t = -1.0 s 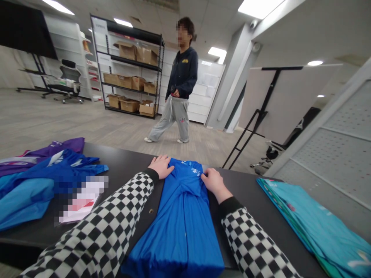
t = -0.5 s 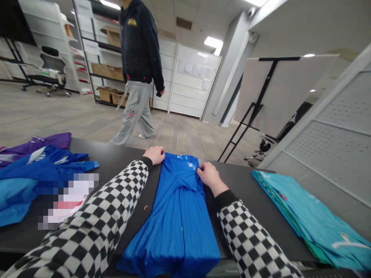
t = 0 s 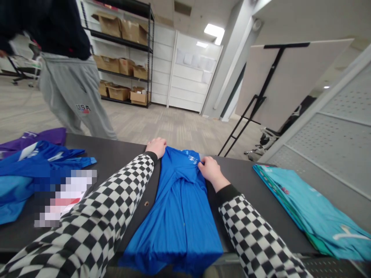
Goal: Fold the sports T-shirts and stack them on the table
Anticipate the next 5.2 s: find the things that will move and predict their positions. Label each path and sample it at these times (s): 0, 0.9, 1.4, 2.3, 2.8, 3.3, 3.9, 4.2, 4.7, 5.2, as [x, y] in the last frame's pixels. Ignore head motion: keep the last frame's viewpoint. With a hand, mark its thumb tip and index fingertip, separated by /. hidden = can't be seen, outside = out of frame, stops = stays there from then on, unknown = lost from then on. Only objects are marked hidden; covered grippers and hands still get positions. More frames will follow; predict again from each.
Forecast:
blue marathon T-shirt: [179, 205] [177, 206] [179, 207] [183, 215] [184, 211] [184, 204] [189, 206] [190, 206] [185, 207] [181, 206]
left hand: [166, 144]/[166, 146] [175, 160]/[172, 152] [161, 188]/[164, 187] outside outside outside [175, 239]/[175, 205] [172, 255]/[172, 207] [169, 184]/[165, 172] [169, 151]/[162, 150]
right hand: [201, 163]/[201, 165] [186, 168]/[185, 157] [183, 168]/[181, 161] [174, 172]/[169, 166] [174, 173]/[172, 164] [182, 172]/[180, 163] [187, 181]/[186, 162] [192, 184]/[190, 163] [187, 167]/[186, 159] [186, 167]/[187, 156]

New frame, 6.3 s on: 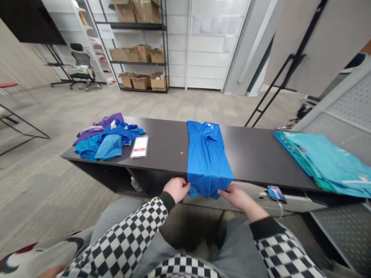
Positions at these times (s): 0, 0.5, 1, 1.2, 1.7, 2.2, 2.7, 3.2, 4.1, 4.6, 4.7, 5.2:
blue marathon T-shirt: [207, 158] [208, 163] [208, 169] [209, 171] [214, 186] [214, 194] [225, 204] [229, 148] [207, 141] [212, 139] [214, 140] [220, 159]
left hand: [190, 183]/[186, 191] [195, 188]/[187, 193] [186, 193]/[183, 197] [196, 204]/[190, 202] [189, 218]/[180, 201] [167, 259]/[192, 244] [172, 233]/[187, 230] [200, 132]/[199, 133] [199, 132]/[198, 126] [199, 145]/[200, 136] [196, 164]/[201, 151] [189, 182]/[202, 180]
right hand: [218, 190]/[223, 199] [219, 194]/[217, 195] [221, 206]/[224, 212] [220, 210]/[218, 212] [232, 228]/[232, 217] outside/[234, 249] [275, 265]/[264, 256] [240, 135]/[235, 137] [214, 131]/[213, 126] [216, 143]/[217, 132] [215, 165]/[212, 147] [235, 190]/[225, 183]

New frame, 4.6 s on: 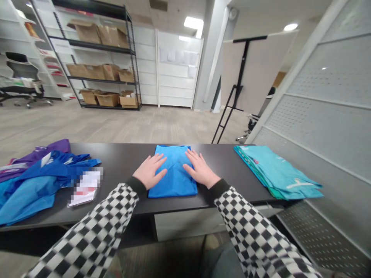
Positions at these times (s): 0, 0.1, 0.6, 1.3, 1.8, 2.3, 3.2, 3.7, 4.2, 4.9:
blue marathon T-shirt: [173, 171] [174, 173] [177, 197] [218, 176] [214, 174] [228, 169] [230, 166] [234, 168] stops
blue marathon T-shirt: [46, 178] [46, 178] [46, 178] [46, 178] [46, 178] [46, 178] [46, 178] [65, 172] [84, 144] [163, 175]
left hand: [166, 172]/[167, 161] [163, 197]/[168, 179] [152, 230]/[168, 223] [192, 145]/[193, 146] [184, 152]/[185, 148] [180, 157]/[181, 153] [180, 185]/[187, 182] [55, 174]/[43, 166] [87, 148]/[88, 142] [135, 186]/[142, 180]
right hand: [184, 168]/[184, 155] [183, 195]/[179, 173] [205, 226]/[194, 220] [220, 143]/[219, 146] [195, 163]/[201, 156] [211, 164]/[215, 156] [218, 164]/[219, 157] unknown

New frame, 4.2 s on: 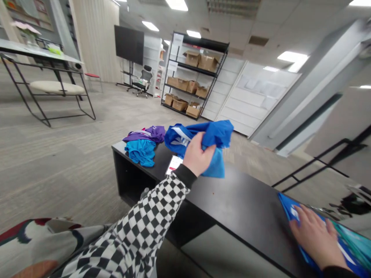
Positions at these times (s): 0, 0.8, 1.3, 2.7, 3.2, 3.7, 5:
blue marathon T-shirt: [200, 141] [227, 193] [231, 199] [250, 211] [258, 229] [273, 259] [250, 233]
left hand: [213, 147]/[213, 143] [206, 187]/[209, 185] unknown
right hand: [287, 214]/[287, 200] [259, 212]/[252, 209] [247, 215]/[252, 198] [320, 242]/[302, 236] unknown

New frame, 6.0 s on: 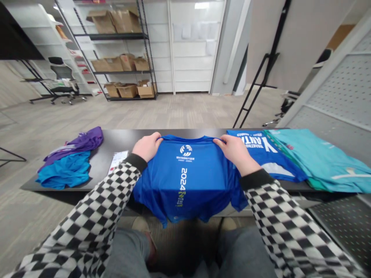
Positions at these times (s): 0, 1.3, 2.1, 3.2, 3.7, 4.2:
blue marathon T-shirt: [187, 176] [186, 171] [187, 171] [186, 170] [189, 168] [190, 170]
left hand: [162, 139]/[160, 140] [180, 138]/[173, 130] [185, 141]/[175, 132] [185, 142]/[176, 133] [162, 149]/[160, 135] [125, 170]/[103, 157]
right hand: [214, 139]/[218, 145] [191, 136]/[194, 129] [187, 139]/[192, 132] [187, 140]/[194, 132] [189, 141]/[193, 132] [197, 135]/[199, 128]

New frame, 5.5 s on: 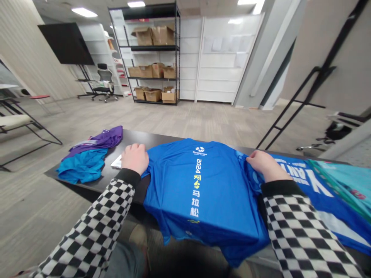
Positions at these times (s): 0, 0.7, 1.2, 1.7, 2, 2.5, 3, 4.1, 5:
blue marathon T-shirt: [198, 193] [195, 190] [195, 189] [187, 188] [187, 188] [187, 183] [185, 184] [184, 182] [186, 181]
left hand: [148, 151]/[146, 150] [182, 164]/[171, 148] [201, 152]/[193, 141] [192, 149]/[187, 139] [214, 152]/[212, 143] [237, 166]/[230, 153] [236, 163]/[226, 151] [238, 165]/[231, 154] [232, 162]/[225, 150]
right hand: [248, 158]/[249, 161] [211, 165]/[216, 151] [209, 159]/[216, 148] [248, 156]/[252, 158] [246, 163]/[249, 164] [246, 165]/[252, 167] [255, 151]/[262, 149] [264, 156]/[267, 160] unknown

